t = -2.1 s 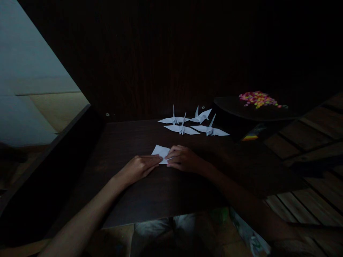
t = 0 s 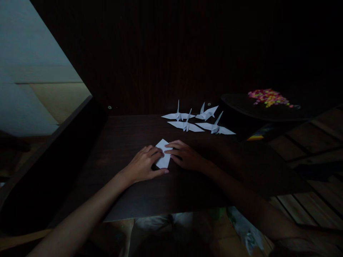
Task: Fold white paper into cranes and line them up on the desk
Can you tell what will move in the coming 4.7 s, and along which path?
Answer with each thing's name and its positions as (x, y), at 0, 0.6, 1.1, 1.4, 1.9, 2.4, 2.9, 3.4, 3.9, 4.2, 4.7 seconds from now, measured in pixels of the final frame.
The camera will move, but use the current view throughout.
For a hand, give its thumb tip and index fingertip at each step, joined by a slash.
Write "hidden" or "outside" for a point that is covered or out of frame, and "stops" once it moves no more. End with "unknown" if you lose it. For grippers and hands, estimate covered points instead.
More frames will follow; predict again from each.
partly folded white paper: (163, 153) (160, 151) (161, 149) (160, 147) (165, 157) (165, 158) (165, 159) stops
left hand: (167, 171)/(165, 158) (158, 167)/(169, 155) (160, 161)/(166, 152) (156, 147)/(154, 136) (157, 156)/(157, 149) (154, 152)/(156, 148) (153, 149)/(155, 150) (155, 149)/(155, 151) (152, 151)/(154, 152) (152, 152)/(155, 151) (155, 153)/(157, 153)
right hand: (171, 156)/(165, 155) (171, 156)/(166, 155) (171, 150)/(168, 150) (172, 146)/(176, 131) (176, 152)/(176, 150) (169, 155)/(163, 149) (169, 156)/(160, 148) (165, 160)/(159, 149) stops

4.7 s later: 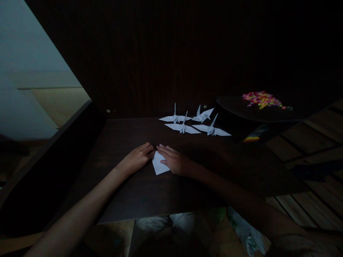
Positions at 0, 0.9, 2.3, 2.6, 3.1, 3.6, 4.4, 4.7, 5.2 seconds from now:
left hand: (152, 155)/(154, 155) (150, 167)/(155, 169) (160, 169)/(161, 149) (162, 167)/(158, 164) (162, 166)/(159, 162) stops
right hand: (161, 161)/(155, 152) (168, 154)/(160, 153) (165, 165)/(162, 158) (165, 168)/(161, 160) (165, 174)/(159, 160) (165, 179)/(158, 162) stops

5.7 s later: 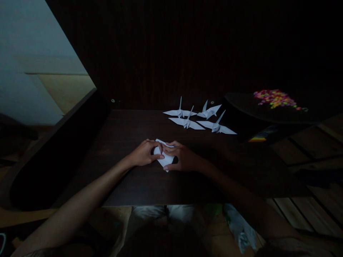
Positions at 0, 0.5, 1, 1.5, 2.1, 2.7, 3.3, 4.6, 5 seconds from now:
left hand: (163, 157)/(161, 153) (163, 158)/(161, 152) (163, 157)/(162, 152) (163, 155)/(162, 152) (163, 155)/(162, 151) (162, 155)/(166, 149) (158, 150)/(165, 149) (158, 158)/(162, 150) (158, 160)/(163, 151)
right hand: (165, 171)/(161, 156) (166, 164)/(161, 154) (165, 158)/(160, 156) (168, 165)/(164, 163) (167, 168)/(162, 166) (166, 171)/(163, 170) (166, 171)/(165, 172) (166, 169)/(164, 170) (165, 168)/(166, 170)

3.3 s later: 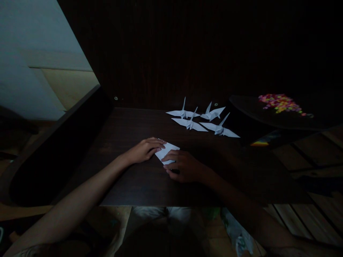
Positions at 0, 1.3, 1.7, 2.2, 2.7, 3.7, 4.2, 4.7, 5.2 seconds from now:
left hand: (161, 150)/(167, 150) (160, 158)/(164, 150) (159, 160)/(165, 151) (159, 160)/(165, 153) (160, 160)/(165, 151) (160, 157)/(164, 148) (161, 159)/(164, 148) (159, 158)/(169, 149) (165, 171)/(170, 150)
right hand: (168, 172)/(166, 173) (168, 170)/(165, 171) (167, 169)/(168, 171) (166, 167)/(167, 170) (165, 166)/(166, 168) (183, 150)/(171, 151) (182, 148)/(172, 152) (179, 150)/(172, 151) (177, 149)/(171, 151)

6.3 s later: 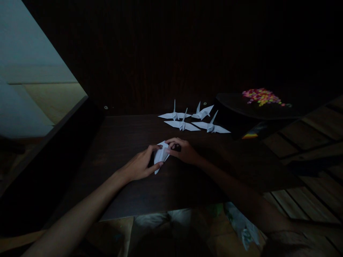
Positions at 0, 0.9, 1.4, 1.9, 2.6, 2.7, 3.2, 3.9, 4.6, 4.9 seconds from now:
partly folded white paper: (161, 156) (164, 155) (163, 155) (163, 155) (163, 154) (163, 154) (163, 155) (165, 150) (164, 147) (165, 147)
left hand: (161, 164)/(160, 149) (163, 164)/(166, 151) (162, 164)/(169, 156) (165, 167)/(170, 154) (163, 166)/(169, 159) (163, 167)/(169, 159) (162, 169)/(169, 158) (155, 163)/(156, 164) (144, 154)/(148, 154) (148, 154)/(150, 154)
right hand: (167, 152)/(165, 145) (169, 150)/(167, 145) (169, 150)/(167, 147) (169, 151)/(166, 148) (169, 151)/(168, 151) (169, 150)/(168, 151) (169, 151)/(168, 151) (175, 157)/(174, 157) (171, 153)/(174, 154) (171, 153)/(174, 154)

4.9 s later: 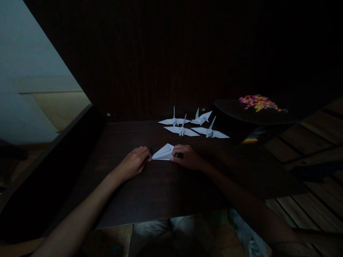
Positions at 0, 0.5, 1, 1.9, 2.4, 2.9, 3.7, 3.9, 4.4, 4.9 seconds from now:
left hand: (149, 159)/(150, 160) (146, 159)/(150, 161) (158, 165)/(158, 165) (157, 166)/(165, 163) (161, 170)/(167, 165) (163, 167)/(168, 164) (163, 168)/(170, 163) (162, 168)/(169, 162) (164, 169)/(169, 163) (162, 172)/(169, 162)
right hand: (171, 159)/(174, 160) (171, 159)/(173, 159) (169, 154)/(173, 157) (169, 154)/(173, 155) (170, 153)/(170, 151) (169, 153)/(168, 152) stops

